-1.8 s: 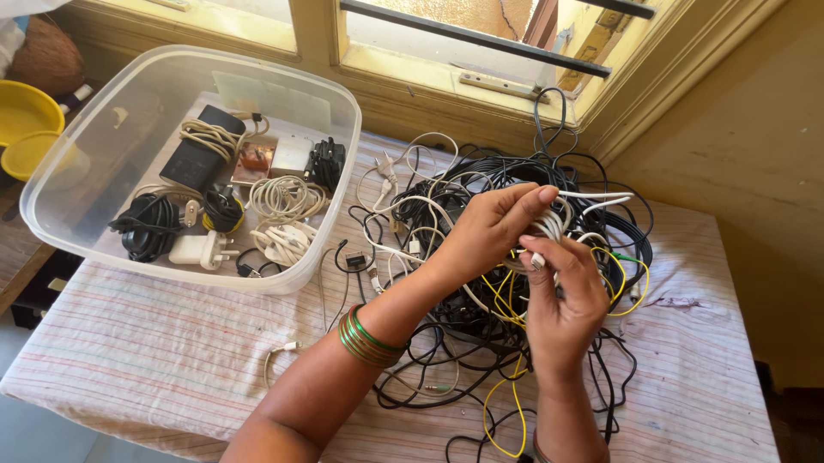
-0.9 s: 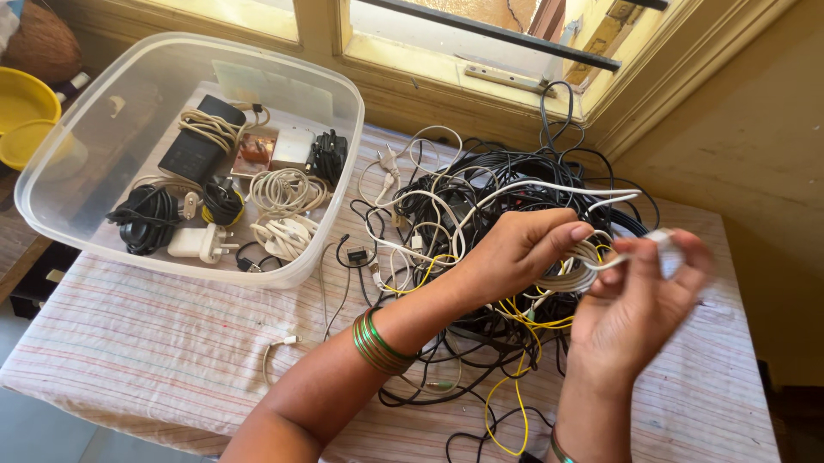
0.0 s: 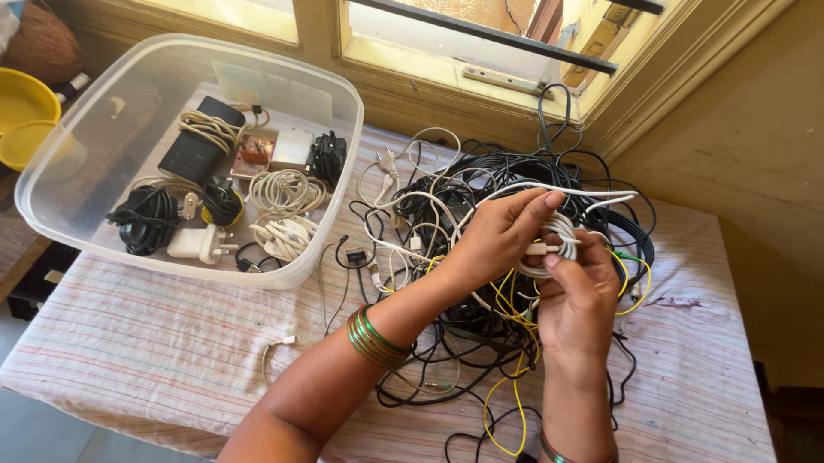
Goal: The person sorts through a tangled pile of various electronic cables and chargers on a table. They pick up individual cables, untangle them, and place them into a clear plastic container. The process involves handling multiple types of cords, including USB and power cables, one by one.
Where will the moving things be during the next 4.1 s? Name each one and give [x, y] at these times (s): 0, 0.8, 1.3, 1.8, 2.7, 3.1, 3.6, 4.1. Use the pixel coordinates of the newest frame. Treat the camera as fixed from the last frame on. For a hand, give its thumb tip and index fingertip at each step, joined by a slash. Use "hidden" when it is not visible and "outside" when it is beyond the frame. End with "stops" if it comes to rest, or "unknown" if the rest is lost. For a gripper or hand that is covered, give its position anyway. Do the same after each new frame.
coiled white USB cable: [550, 244] [573, 229] [579, 227] [573, 232] [572, 222] [563, 215] [573, 232] [544, 218]
left hand: [556, 199]/[560, 215] [550, 218]/[567, 183] [563, 222]/[567, 164] [556, 219]/[567, 190] [544, 207]/[565, 174] [542, 212]/[555, 157] [564, 232]/[584, 202] [511, 197]/[520, 166]
right hand: [555, 258]/[570, 229] [570, 241]/[602, 225] [597, 237]/[609, 233] [617, 241]/[613, 227] [563, 240]/[595, 215] [570, 235]/[583, 209] [569, 242]/[587, 218] [557, 235]/[579, 198]

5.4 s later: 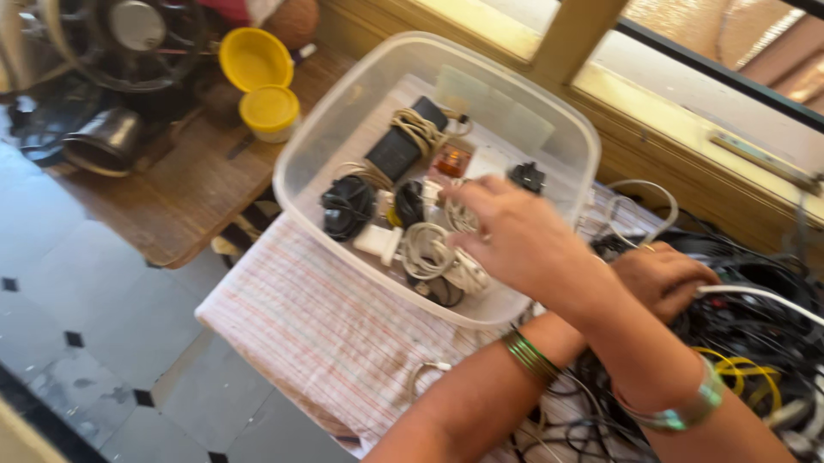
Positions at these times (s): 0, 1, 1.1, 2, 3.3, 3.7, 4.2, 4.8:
white power cord with plug: [655, 325] [655, 325] [655, 325] [574, 253] outside outside outside outside
left hand: [697, 291]/[707, 285] [685, 291]/[704, 276] [681, 290]/[701, 277] [584, 242]/[597, 223] [814, 373]/[787, 339] [763, 279]/[741, 277] [667, 163]/[707, 124] outside
right hand: [451, 241]/[447, 192] [796, 374]/[784, 361] [793, 373]/[781, 362] [791, 371]/[778, 358] outside outside outside outside

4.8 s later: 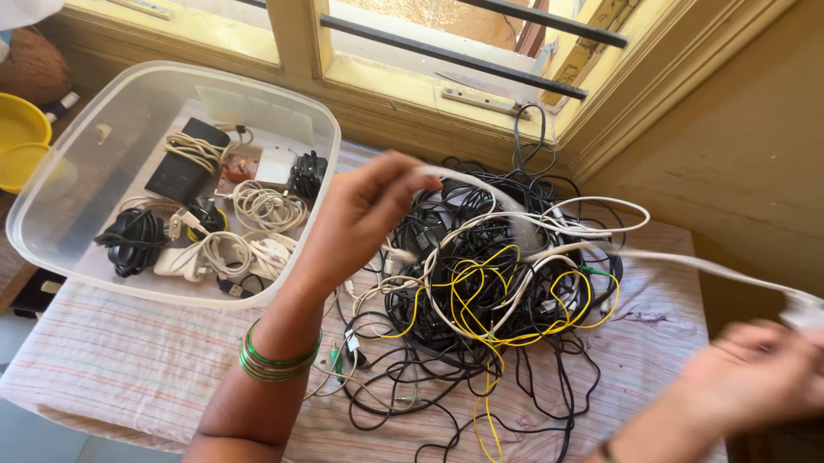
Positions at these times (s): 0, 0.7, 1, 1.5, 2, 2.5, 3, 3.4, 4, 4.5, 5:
white power cord with plug: [573, 247] [589, 320] [522, 269] [558, 289] [568, 343] [537, 288] [553, 333] [518, 335] [504, 317] [497, 270] [476, 239]
left hand: [420, 181]/[434, 179] [534, 327]/[533, 344] [528, 230]/[560, 226] [552, 284]/[594, 284] [553, 339]/[579, 359] [538, 300]/[541, 283] [543, 318]/[533, 342] [530, 285]/[538, 281] [507, 251]/[520, 249] [496, 207]/[513, 220] [462, 196]/[479, 227]
right hand: [800, 334]/[809, 327] [647, 318]/[642, 306] [492, 340]/[490, 325] [550, 330]/[542, 318] [612, 312]/[615, 299] [526, 333]/[541, 322] [534, 333]/[562, 310] [550, 326]/[538, 297] [533, 335]/[512, 307] [516, 272]/[505, 248] [469, 264]/[508, 224]

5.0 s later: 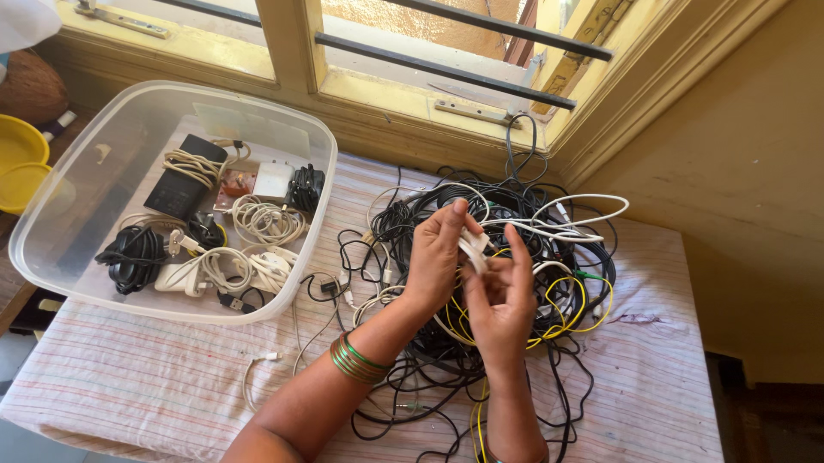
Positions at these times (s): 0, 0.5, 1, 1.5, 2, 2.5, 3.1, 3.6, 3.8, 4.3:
white power cord with plug: [472, 248] [481, 250] [492, 255] [497, 260] [495, 258] [488, 252] [500, 258] [502, 263] [486, 264] [282, 154]
left hand: [458, 204]/[475, 235] [463, 214]/[484, 237] [505, 258]/[495, 241] [500, 256]/[497, 246] [496, 255]/[493, 244] [476, 239]/[487, 242] [494, 239]/[503, 237] [495, 253]/[500, 241] [479, 264]/[483, 248] [285, 150]/[280, 140]
right hand: [466, 272]/[504, 232] [496, 261]/[499, 241] [518, 260]/[513, 247] [517, 256]/[507, 247] [513, 253]/[507, 239] [518, 257]/[517, 248] [512, 262]/[522, 236] [513, 264]/[519, 244] [493, 266]/[500, 244] [461, 269]/[473, 243]

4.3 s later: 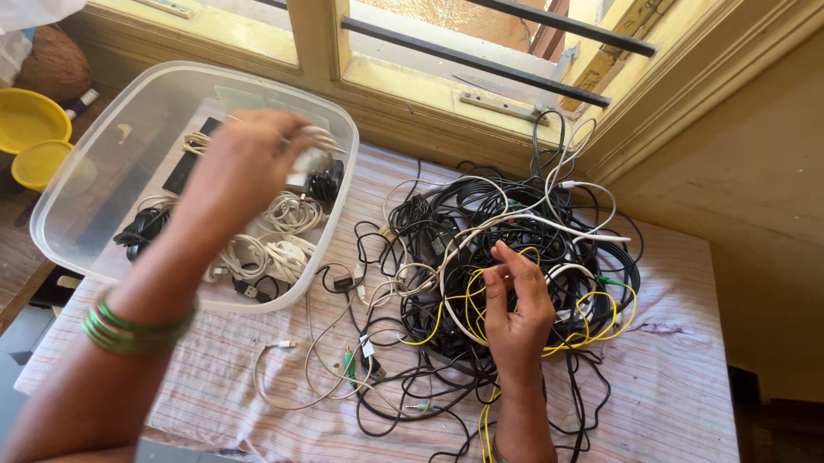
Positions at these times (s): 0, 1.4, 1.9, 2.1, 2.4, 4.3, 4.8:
white power cord with plug: [309, 144] [268, 146] stops
flat white USB cable: [554, 174] [554, 174] [554, 174] [554, 174] [562, 184] [748, 269] [656, 321]
left hand: [313, 140]/[308, 129] [470, 297]/[475, 233] [495, 337]/[519, 279] [489, 337]/[519, 284] [486, 334]/[520, 286] [523, 202]/[516, 193] [572, 290]/[604, 282]
right hand: [487, 269]/[500, 243] [564, 276]/[581, 248] [569, 272]/[572, 262] [598, 245]/[603, 232] [585, 216]/[612, 192] outside [526, 264]/[530, 250]

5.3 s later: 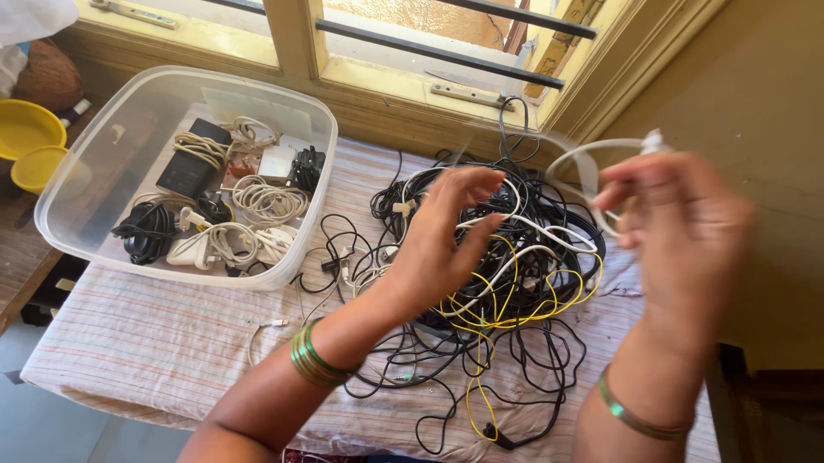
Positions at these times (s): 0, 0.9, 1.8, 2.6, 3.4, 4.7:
flat white USB cable: [579, 157] [647, 134] [632, 208] [692, 217] [612, 260] [587, 304]
left hand: [496, 217]/[494, 174] [462, 150]/[464, 145] [477, 268]/[484, 244] [543, 266]/[572, 205] [540, 266]/[562, 280] [557, 290]/[585, 310]
right hand: [637, 163]/[607, 174] [661, 223]/[653, 219] [572, 195]/[557, 191] [620, 243]/[601, 236] [649, 286]/[687, 242] [607, 274]/[609, 260]

